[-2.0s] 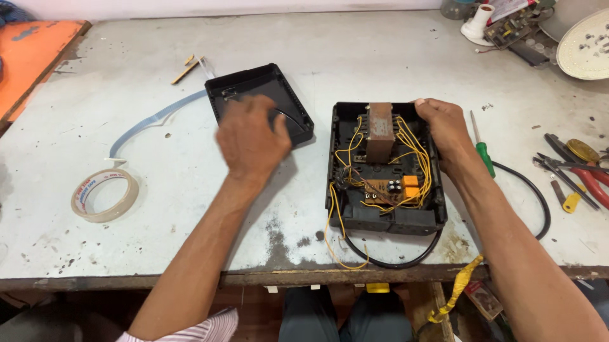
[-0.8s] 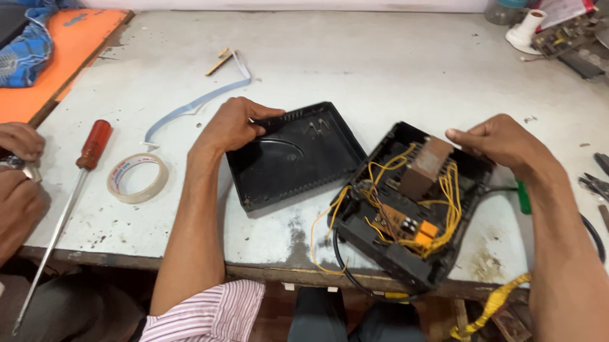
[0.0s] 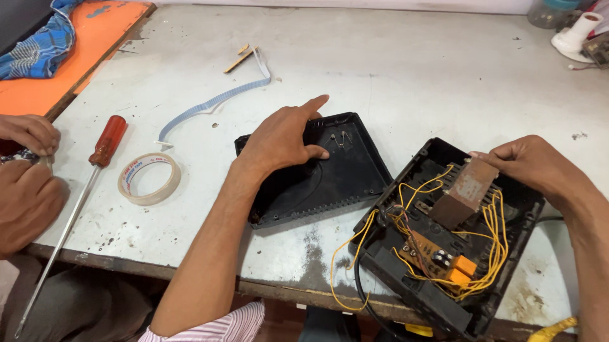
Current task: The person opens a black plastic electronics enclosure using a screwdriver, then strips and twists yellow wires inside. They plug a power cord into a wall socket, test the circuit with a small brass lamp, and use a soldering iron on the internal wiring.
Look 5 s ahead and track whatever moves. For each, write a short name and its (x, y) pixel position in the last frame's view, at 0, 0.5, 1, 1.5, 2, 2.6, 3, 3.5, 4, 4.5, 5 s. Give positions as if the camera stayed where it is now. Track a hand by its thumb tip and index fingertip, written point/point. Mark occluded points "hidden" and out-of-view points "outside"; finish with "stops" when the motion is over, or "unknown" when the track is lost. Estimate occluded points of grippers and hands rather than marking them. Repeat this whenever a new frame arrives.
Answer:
black enclosure base with transformer: (447, 236) (448, 233) (451, 234) (460, 238) (450, 239) stops
thin yellow wire: (334, 266) (334, 266) (334, 266) (359, 236) (356, 160) (350, 149) (343, 154) (339, 142) (357, 130) (383, 141) (378, 150)
thin yellow wire: (362, 237) (362, 237) (362, 237) (361, 236) (360, 167) (369, 226) (369, 226) (369, 226) (369, 226) (438, 128) (406, 161)
left hand: (324, 160)/(324, 94) (325, 149)/(330, 132) (337, 166)/(344, 152) (368, 248)/(376, 237) (359, 150)/(355, 152) (340, 118)/(347, 110) (327, 118)/(328, 118) (327, 119)/(323, 114) (348, 119)/(347, 110) (365, 174)/(384, 145) (375, 153)/(383, 140)
right hand: (483, 161)/(485, 170) (485, 163)/(480, 168) (486, 159)/(481, 162) (482, 160)/(476, 160) (481, 163)/(475, 162) (484, 162)/(479, 161) (483, 162)/(474, 161) (500, 136)/(503, 142) (391, 209)/(382, 122) (399, 158)/(401, 157) (384, 170)/(383, 168)

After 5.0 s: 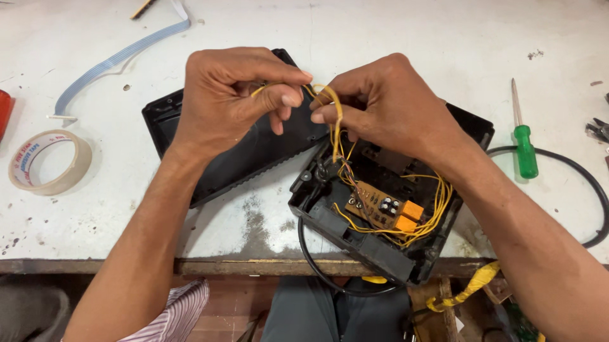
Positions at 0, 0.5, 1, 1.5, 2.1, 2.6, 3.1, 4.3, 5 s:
thin yellow wire: (306, 90) (298, 100) (271, 88) (269, 82) (286, 72) (285, 74) (277, 83) (259, 123) (259, 123)
thin yellow wire: (333, 100) (300, 108) (281, 97) (283, 95) (298, 97) (294, 100) (284, 109) (296, 101) (296, 101)
black power cord with plug and yellow tape: (452, 300) (452, 300) (452, 300) (452, 300) (452, 300) outside outside hidden outside
green-handled screwdriver: (521, 133) (521, 133) (521, 133) (521, 133) (521, 133) (521, 133) (510, 294) hidden hidden
left hand: (298, 94)/(305, 76) (292, 85)/(296, 69) (270, 71)/(265, 30) (266, 68)/(252, 27) (273, 69)/(263, 59) (273, 67)/(260, 64) (267, 73)/(265, 58) (180, 77)/(198, 16) outside
right hand: (317, 116)/(319, 113) (343, 95)/(333, 73) outside outside (527, 301)/(521, 302) outside outside unknown

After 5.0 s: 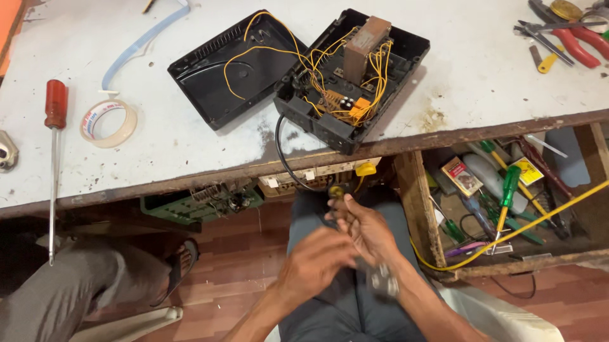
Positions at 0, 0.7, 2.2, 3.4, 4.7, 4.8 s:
black power cord with plug and yellow tape: (366, 256) (349, 191) (320, 179) stops
left hand: (346, 258)/(355, 249) (331, 203)/(329, 186) (301, 183)/(303, 184) (301, 180)/(307, 191) (305, 182)/(314, 191) (305, 181)/(315, 194)
right hand: (352, 197)/(334, 203) (342, 204)/(357, 181) (323, 188)/(333, 172) (382, 230)/(379, 216) outside outside

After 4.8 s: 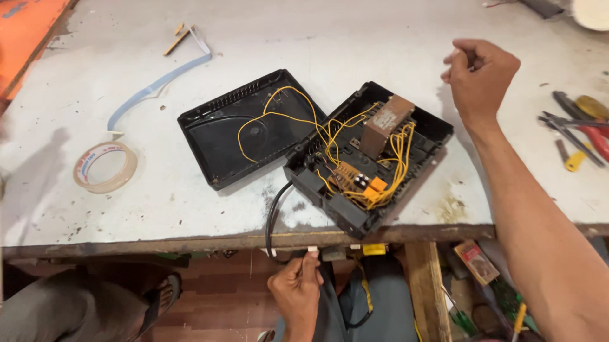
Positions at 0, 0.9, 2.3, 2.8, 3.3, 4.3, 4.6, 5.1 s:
black power cord with plug and yellow tape: (333, 254) (333, 254) (333, 254) (333, 254) (332, 255) (376, 277) stops
left hand: (312, 252)/(320, 267) (307, 258)/(317, 273) (341, 265)/(322, 265) (348, 252)/(325, 254) (347, 252)/(327, 257) (361, 276)/(357, 270) (215, 207)/(222, 192) (229, 172)/(218, 178)
right hand: (461, 50)/(451, 43) (434, 69)/(428, 64) (438, 69)/(431, 67) (438, 70)/(430, 66) (432, 71)/(428, 68) (426, 74)/(421, 67) (418, 76)/(415, 73) (412, 108)/(403, 95)

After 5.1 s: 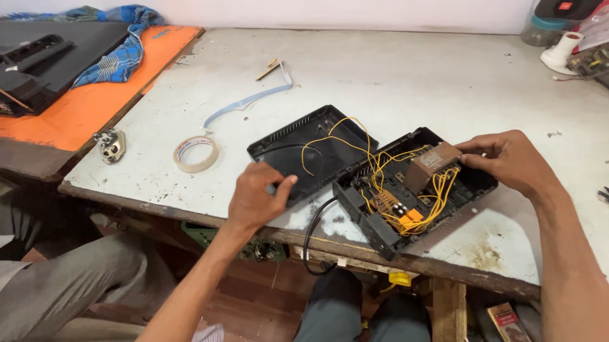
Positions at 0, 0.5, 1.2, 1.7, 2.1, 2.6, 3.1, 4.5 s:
black plastic enclosure lid: (312, 155) (322, 176) (339, 174) stops
black enclosure base with transformer: (415, 192) (451, 187) (461, 198) stops
thin yellow wire: (330, 138) (353, 174) (368, 169) (368, 172) (361, 176) (351, 161) (347, 164) (354, 162)
black-handled wire cutter: (603, 195) (603, 195) (603, 195) outside (563, 190) (371, 143) (357, 144) (478, 81)
left hand: (293, 180)/(283, 183) (315, 212)/(330, 189) (346, 190)/(351, 183) (350, 185)/(355, 179) (340, 159)/(348, 157) (337, 139)/(340, 140) (340, 146)/(345, 143) (339, 145)/(343, 138)
right hand: (463, 159)/(456, 147) (452, 125)/(452, 119) outside outside unknown

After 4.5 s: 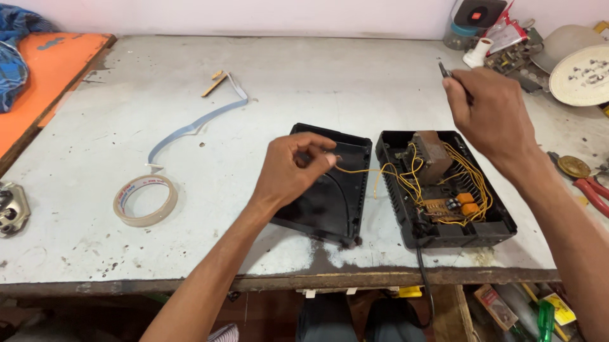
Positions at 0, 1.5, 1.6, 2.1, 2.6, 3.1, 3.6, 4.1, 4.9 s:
thin yellow wire: (352, 171) (372, 184) stops
thin yellow wire: (383, 171) (383, 171) (383, 171) (390, 180) (392, 156) (383, 164) (377, 162) stops
black-handled wire cutter: (452, 81) (508, 121) (505, 121) (500, 118) (506, 115) (426, 129) (411, 128) (416, 90) (396, 128)
left hand: (327, 155)/(329, 147) (322, 167)/(317, 168) (331, 164)/(328, 164) (389, 196)/(405, 191) (390, 157)/(394, 153) (390, 146)/(393, 141) (381, 139)/(385, 135) (366, 136)/(370, 136) (370, 138)/(373, 136)
right hand: (448, 82)/(453, 86) (485, 126)/(488, 121) (483, 127)/(487, 121) (484, 125)/(488, 122) (484, 126)/(484, 112) (413, 150)/(411, 128) (401, 145)/(400, 133) (408, 103)/(408, 109) (390, 144)/(391, 130)

